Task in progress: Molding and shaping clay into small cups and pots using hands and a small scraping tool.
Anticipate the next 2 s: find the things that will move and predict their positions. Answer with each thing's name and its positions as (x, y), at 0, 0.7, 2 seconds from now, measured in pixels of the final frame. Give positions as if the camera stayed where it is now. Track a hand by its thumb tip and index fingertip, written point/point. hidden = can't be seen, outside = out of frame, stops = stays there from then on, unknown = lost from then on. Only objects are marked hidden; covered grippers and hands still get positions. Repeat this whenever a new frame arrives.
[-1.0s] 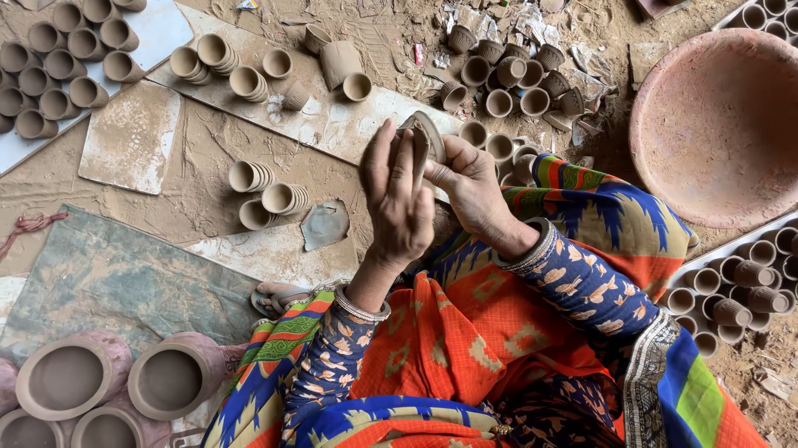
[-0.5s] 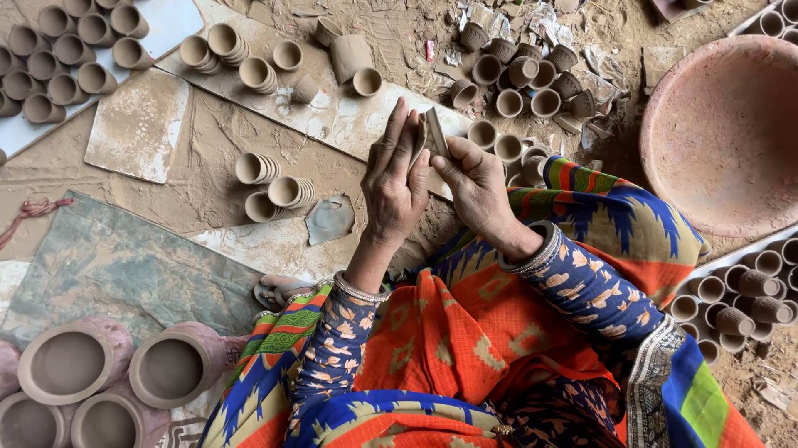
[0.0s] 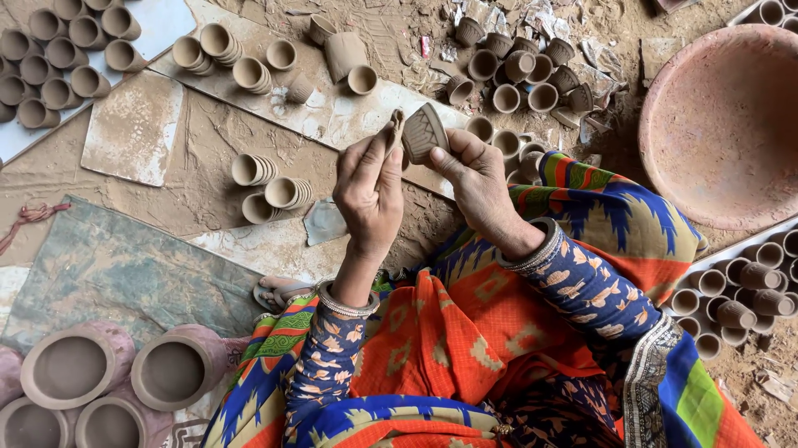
small patterned clay cup: (424, 133) (436, 129) (451, 151)
flat brown scraping piece: (395, 131) (417, 148) (423, 137)
left hand: (397, 152)/(390, 127) (415, 167)/(410, 129) (430, 164)/(418, 129)

